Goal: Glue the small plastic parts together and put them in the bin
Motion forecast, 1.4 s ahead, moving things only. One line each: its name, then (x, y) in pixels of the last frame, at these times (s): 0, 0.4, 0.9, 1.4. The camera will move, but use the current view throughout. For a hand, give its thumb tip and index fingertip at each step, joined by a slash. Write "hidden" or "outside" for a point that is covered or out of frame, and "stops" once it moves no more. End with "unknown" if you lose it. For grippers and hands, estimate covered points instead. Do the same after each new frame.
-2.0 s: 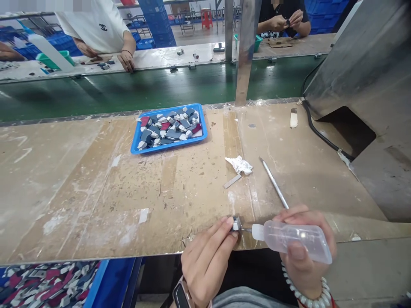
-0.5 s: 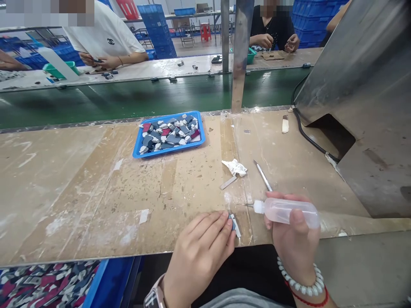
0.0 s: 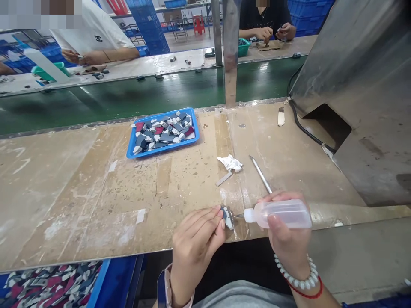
translucent glue bottle with needle tip: (280, 215) (268, 218) (266, 218) (302, 198)
right hand: (263, 214)/(275, 205) (247, 220)/(265, 208) (243, 221)/(260, 209) (291, 208)/(306, 197)

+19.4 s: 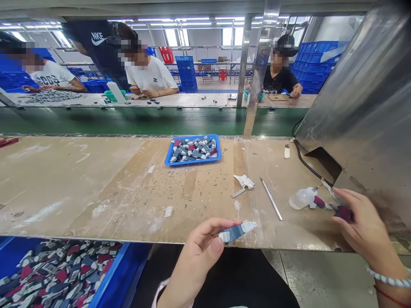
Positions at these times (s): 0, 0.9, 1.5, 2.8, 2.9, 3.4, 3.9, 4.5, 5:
translucent glue bottle with needle tip: (302, 198) (302, 198) (302, 198) (283, 208) (274, 211) (275, 202) (269, 210) (262, 210) (256, 210)
small grey, white and maroon plastic part: (235, 232) (245, 260) (228, 230) (223, 213) (224, 214) stops
left hand: (223, 235)/(232, 226) (227, 256)/(234, 250) (220, 222)/(226, 217) (217, 220)/(223, 217) (216, 223)/(224, 219) (216, 227)/(225, 226) stops
right hand: (327, 217)/(329, 194) (245, 264)/(242, 253) (253, 246)/(254, 231) (279, 222)/(288, 202) (268, 225)/(277, 208) (270, 211)/(277, 200) (264, 221)/(270, 210) (255, 216)/(259, 214) (252, 217)/(254, 215)

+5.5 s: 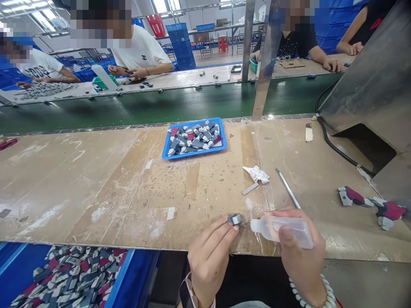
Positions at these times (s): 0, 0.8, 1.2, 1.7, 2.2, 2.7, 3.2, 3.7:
translucent glue bottle with needle tip: (284, 230) (300, 225) (299, 223) (297, 233) (292, 234) (289, 235) (322, 219) (291, 212)
small grey, white and maroon plastic part: (234, 220) (244, 234) (243, 228) (243, 227) (243, 226) (241, 227) (241, 234) (246, 264)
left hand: (226, 234)/(238, 231) (242, 242)/(245, 237) (240, 234)/(243, 235) (239, 227)/(241, 234) (238, 225)/(242, 233) (236, 225)/(239, 237) (234, 243)/(241, 234) (236, 274)/(242, 253)
right hand: (275, 224)/(272, 219) (293, 215)/(289, 210) (278, 220)/(284, 208) (269, 229)/(280, 222) (267, 231)/(276, 222) (269, 232)/(276, 221) (321, 217)/(327, 212) (301, 245)/(321, 236)

